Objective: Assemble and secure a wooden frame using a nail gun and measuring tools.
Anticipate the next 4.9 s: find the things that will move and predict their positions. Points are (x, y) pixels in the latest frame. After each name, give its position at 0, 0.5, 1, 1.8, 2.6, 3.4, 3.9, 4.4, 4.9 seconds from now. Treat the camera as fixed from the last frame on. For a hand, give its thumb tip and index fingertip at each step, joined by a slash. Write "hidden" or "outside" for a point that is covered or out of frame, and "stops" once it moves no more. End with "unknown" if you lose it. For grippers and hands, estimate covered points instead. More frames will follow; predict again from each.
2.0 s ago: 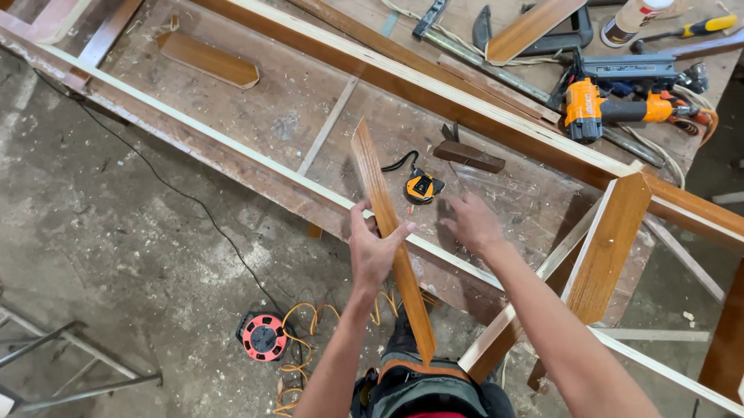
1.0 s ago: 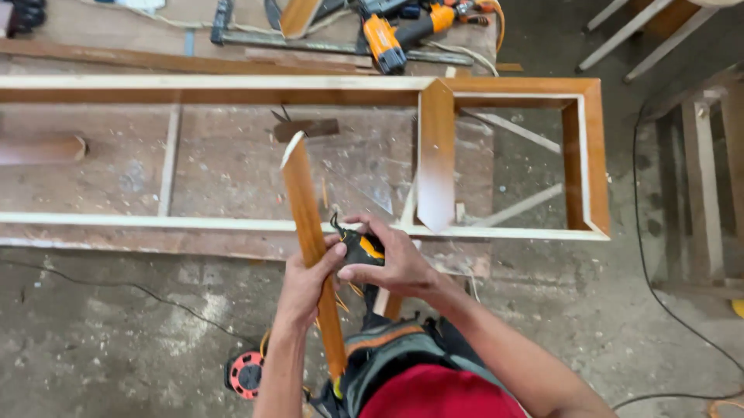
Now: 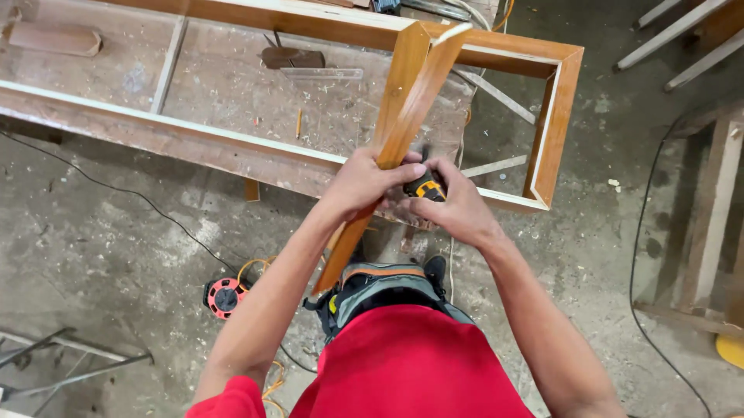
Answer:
long mitred wooden strip: (391, 160) (359, 197) (379, 165) (404, 210) (385, 205) (341, 170) (340, 164) stops
orange and black tape measure: (425, 186) (390, 202) (494, 253) (424, 253) (353, 234) (338, 184) (335, 181) (336, 188) (340, 192)
left hand: (418, 170)/(417, 162) (386, 207)/(382, 201) (404, 165)/(402, 158) (422, 217)/(427, 221) (379, 232)/(377, 227) (358, 184)/(359, 179) (363, 177)/(357, 172) (366, 166)/(351, 153) (363, 166)/(354, 156)
right hand: (413, 203)/(420, 174) (388, 221)/(403, 186) (479, 263)/(472, 241) (437, 232)/(424, 226) (543, 220)/(528, 215) (549, 220)/(548, 213) (549, 221)/(549, 215) (553, 217)/(553, 214) (555, 218)/(555, 214)

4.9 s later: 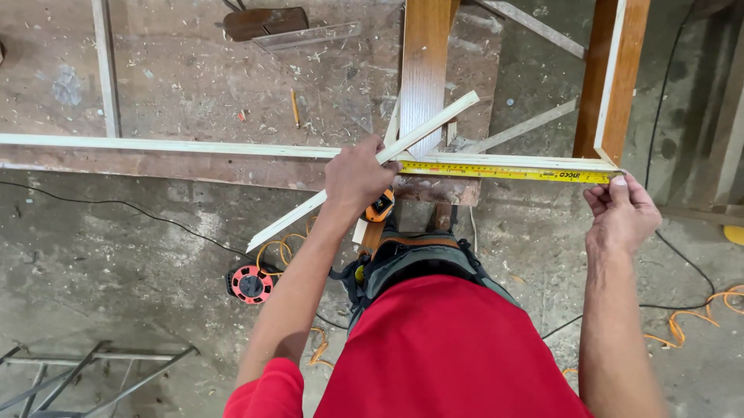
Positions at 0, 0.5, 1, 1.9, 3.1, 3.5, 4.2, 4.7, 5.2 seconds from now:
long mitred wooden strip: (364, 171) (363, 171) (362, 172) (473, 134) (298, 189) (269, 185) (313, 228) (328, 216) (331, 209)
orange and black tape measure: (379, 206) (381, 207) (381, 208) (468, 215) (510, 250) (483, 265) (516, 248) (522, 257) (521, 261)
left hand: (398, 166)/(382, 154) (396, 167)/(382, 157) (396, 166)/(382, 156) (499, 162)/(490, 163) (387, 221)/(389, 209) (349, 277)/(234, 262) (271, 205)/(286, 190) (286, 199)/(287, 155) (288, 189)/(293, 152)
right hand: (619, 178)/(618, 172) (620, 179)/(618, 173) (622, 179)/(621, 174) (465, 224)/(471, 159) (500, 235)/(473, 217) (479, 248)/(449, 228) (507, 242)/(492, 223) (512, 254)/(493, 234) (509, 256)/(489, 235)

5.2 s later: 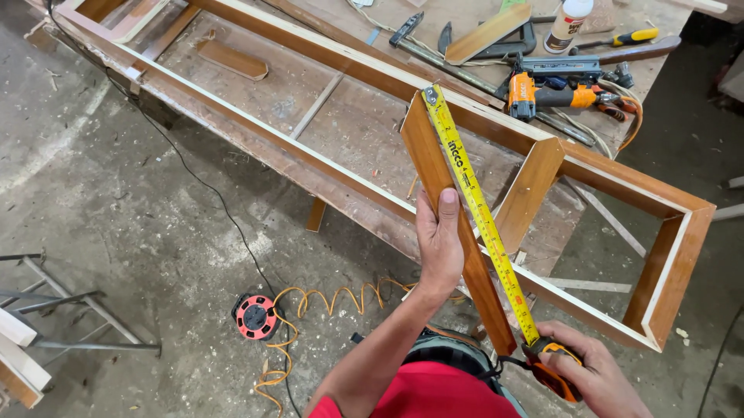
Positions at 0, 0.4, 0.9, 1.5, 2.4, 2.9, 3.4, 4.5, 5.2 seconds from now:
long mitred wooden strip: (458, 223) (459, 222) (422, 197) (413, 200) (413, 196) (413, 199) (415, 193) (414, 200) (413, 201)
orange and black tape measure: (557, 369) (554, 367) (574, 322) (598, 308) (622, 323) stops
left hand: (447, 194)/(453, 181) (448, 193)/(453, 179) (399, 168)/(390, 147) (389, 155)/(376, 137) (382, 156)/(364, 134) (372, 157)/(361, 134) (380, 152)/(361, 131) (376, 157)/(358, 137) (375, 156)/(357, 139)
right hand: (547, 358)/(534, 336) (545, 355)/(533, 335) (549, 329)/(540, 294) (564, 313)/(563, 275) (582, 326)/(577, 279) (575, 329)/(562, 277) stops

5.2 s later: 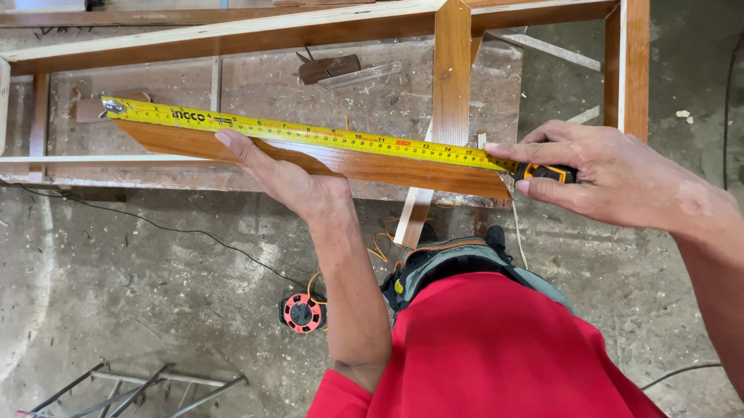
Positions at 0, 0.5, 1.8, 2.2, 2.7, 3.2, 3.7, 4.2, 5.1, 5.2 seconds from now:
long mitred wooden strip: (312, 158) (318, 157) (280, 232) (291, 210) (546, 168) outside outside outside outside outside
orange and black tape measure: (546, 175) (537, 170) (380, 104) (361, 111) (434, 127) hidden hidden hidden hidden hidden
left hand: (224, 144)/(223, 128) (229, 139)/(223, 130) (223, 241)/(219, 227) (224, 213)/(230, 198) (528, 146)/(507, 123) outside outside outside outside outside
right hand: (516, 191)/(487, 146) (511, 187)/(482, 144) (363, 123)/(371, 82) (352, 129)/(358, 93) (632, 272)/(655, 244) outside outside outside outside outside

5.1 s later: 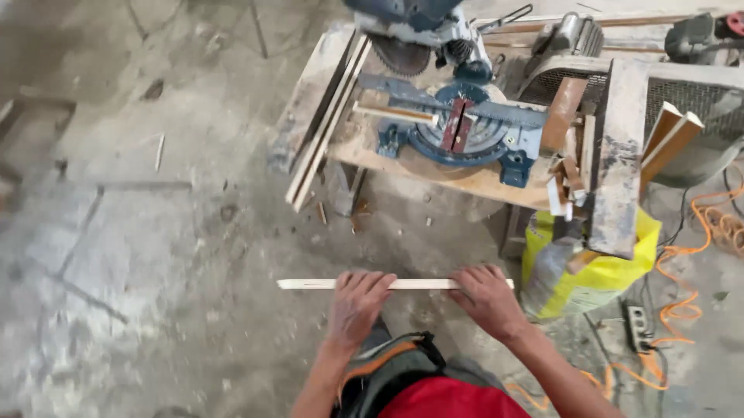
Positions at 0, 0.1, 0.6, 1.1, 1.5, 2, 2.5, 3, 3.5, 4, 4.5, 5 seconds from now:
long mitred wooden strip: (395, 283) (386, 247) (382, 132) (392, 105) (399, 103) (416, 108) (425, 103) (425, 106) (423, 103) (423, 105) (422, 107) (441, 89)
short wooden offcut: (395, 113) (395, 113) (395, 113) (395, 113) (403, 115) (422, 122) (433, 116) (428, 120) (424, 116) (419, 117) (420, 118) hidden
blue mitre saw: (436, 70) (436, 70) (436, 70) (436, 70) (436, 70) (436, 70) (436, 70) (436, 70) (436, 70) (436, 70) (431, 83) (450, 88)
left hand: (387, 295)/(390, 276) (379, 253)/(383, 239) (372, 137)/(381, 126) (382, 106)/(390, 94) (393, 108)/(394, 105) (409, 122)/(414, 113) (415, 116)/(432, 102) (420, 120)/(436, 116) (417, 115)/(426, 108) (420, 117)/(429, 110) (421, 117)/(430, 109) (382, 96)/(400, 95)
right hand: (447, 296)/(450, 281) (438, 261)/(440, 245) (479, 128)/(482, 127) (486, 123)/(492, 134) (428, 121)/(440, 101) (448, 121)/(455, 105) (457, 118)/(458, 100) (473, 115)/(464, 103) (473, 114)/(465, 103) (471, 89)/(467, 76) outside (375, 48)/(395, 10)

